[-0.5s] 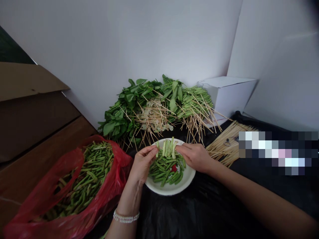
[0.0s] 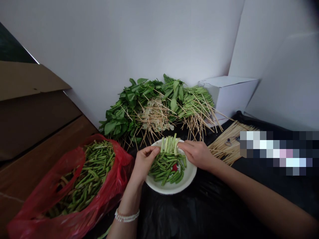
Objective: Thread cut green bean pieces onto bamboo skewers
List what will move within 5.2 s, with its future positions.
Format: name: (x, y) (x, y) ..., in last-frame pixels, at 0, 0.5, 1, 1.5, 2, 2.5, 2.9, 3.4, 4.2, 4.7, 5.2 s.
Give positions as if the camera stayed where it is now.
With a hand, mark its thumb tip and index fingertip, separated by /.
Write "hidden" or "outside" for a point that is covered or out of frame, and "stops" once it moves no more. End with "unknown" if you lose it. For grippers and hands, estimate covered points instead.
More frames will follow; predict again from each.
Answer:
bamboo skewer with green beans: (176, 145) (178, 142) (177, 145) (176, 147) (175, 148) (165, 137) (188, 89) (228, 42) (203, 101) hidden hidden
green bean piece: hidden (160, 152) (154, 143) (157, 145) (161, 149) (139, 140) (177, 63) outside hidden hidden hidden
left hand: (161, 150)/(161, 150) (162, 155)/(164, 148) (158, 148)/(156, 143) (158, 149)/(157, 144) (161, 149)/(159, 148) (146, 142)/(146, 141) (160, 147)/(160, 141) (162, 149)/(163, 144) stops
right hand: (183, 148)/(177, 147) (184, 146)/(179, 144) (182, 149)/(177, 147) (182, 149)/(177, 149) (181, 151)/(176, 151) (194, 134)/(187, 129) (204, 122)/(199, 125) (224, 93)/(218, 95) (213, 101)/(213, 105) (215, 145)/(218, 147) (212, 149)/(210, 151)

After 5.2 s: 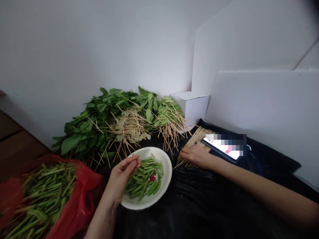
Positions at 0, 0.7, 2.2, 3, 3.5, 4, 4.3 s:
bamboo skewer: hidden (163, 150) (155, 154) (150, 158) (151, 157) (151, 159) (151, 161)
green bean piece: hidden (135, 164) (131, 157) (133, 158) (134, 159) (137, 162) (145, 163)
left hand: (137, 161)/(138, 157) (138, 167)/(140, 165) (132, 160)/(130, 156) (133, 161)/(132, 157) (135, 163)/(133, 158) (139, 165)/(137, 160) (145, 168)/(143, 164)
right hand: (184, 154)/(183, 156) (150, 158)/(145, 155) (155, 158)/(149, 150) (156, 159)/(148, 154) (156, 160)/(150, 155) (156, 163)/(151, 159) (152, 167)/(149, 163)

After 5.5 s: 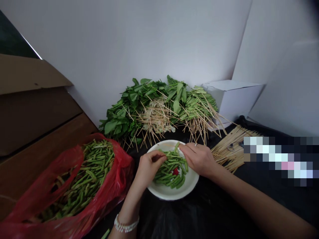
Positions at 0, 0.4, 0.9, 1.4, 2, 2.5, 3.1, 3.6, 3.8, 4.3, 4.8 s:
green bean piece: (162, 153) (158, 148) (159, 149) (160, 149) (168, 149) (168, 152) (171, 149) (174, 147) stops
green bean piece: hidden hidden hidden hidden (157, 145) (162, 148) (165, 151) (163, 154) hidden hidden hidden
left hand: (167, 158)/(167, 158) (158, 149)/(158, 148) (159, 150)/(158, 147) (162, 151)/(160, 148) (158, 150)/(156, 147) (163, 153)/(161, 152) (167, 155)/(164, 153) (166, 158)/(165, 156) (159, 161)/(161, 162) (154, 172)/(156, 171) (160, 162)/(164, 157)
right hand: (184, 151)/(179, 146) (184, 152)/(177, 147) (181, 153)/(176, 148) (182, 154)/(176, 149) (184, 154)/(178, 150) (183, 155)/(177, 152) (182, 158)/(176, 154) (183, 153)/(178, 151) stops

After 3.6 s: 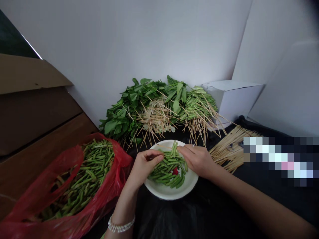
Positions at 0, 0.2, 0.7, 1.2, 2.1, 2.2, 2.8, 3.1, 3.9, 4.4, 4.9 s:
green bean piece: hidden hidden hidden (161, 153) (153, 147) (153, 147) (158, 148) (162, 149) (168, 146) stops
green bean piece: hidden hidden hidden hidden hidden hidden hidden hidden hidden (161, 154) (154, 144)
left hand: (165, 158)/(165, 155) (159, 160)/(160, 162) (153, 172)/(156, 171) (160, 161)/(163, 157) (154, 149)/(153, 144) (154, 149)/(153, 144) (157, 150)/(153, 141) (162, 152)/(157, 141) (164, 166)/(169, 163) (160, 158)/(164, 154) (156, 148)/(155, 145)

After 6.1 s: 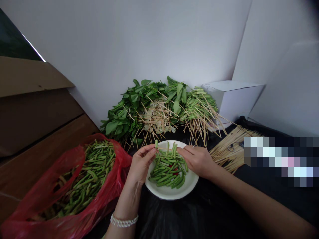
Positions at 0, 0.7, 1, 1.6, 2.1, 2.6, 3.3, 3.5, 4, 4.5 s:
green bean piece: (156, 145) (159, 147) (160, 149) (167, 152) (169, 147) stops
pale green bean piece: hidden hidden hidden hidden hidden hidden hidden hidden (164, 166) (153, 147)
left hand: (156, 150)/(154, 146) (160, 152)/(158, 150) (161, 154)/(159, 151) (168, 157)/(166, 154) (163, 164)/(167, 164) (165, 171)/(168, 165) (161, 163)/(166, 162) (163, 170)/(165, 170) (161, 169)/(167, 168) (153, 148)/(151, 143)

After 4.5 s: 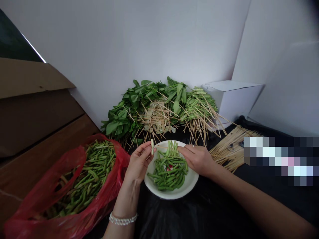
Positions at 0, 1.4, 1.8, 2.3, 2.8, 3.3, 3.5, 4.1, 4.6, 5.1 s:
green bean piece: (169, 147) (168, 149) (169, 149) (169, 150) (167, 151) (172, 141) stops
pale green bean piece: (153, 147) (156, 146) (158, 146) (159, 148) (163, 149) (169, 140) stops
left hand: (153, 148)/(151, 143) (157, 150)/(155, 148) (160, 152)/(157, 149) (162, 153)/(160, 151) (166, 154)/(164, 151) (178, 176)/(180, 156) (177, 172)/(177, 165) (189, 180)/(184, 160) (183, 170)/(183, 161) (181, 167)/(181, 160)

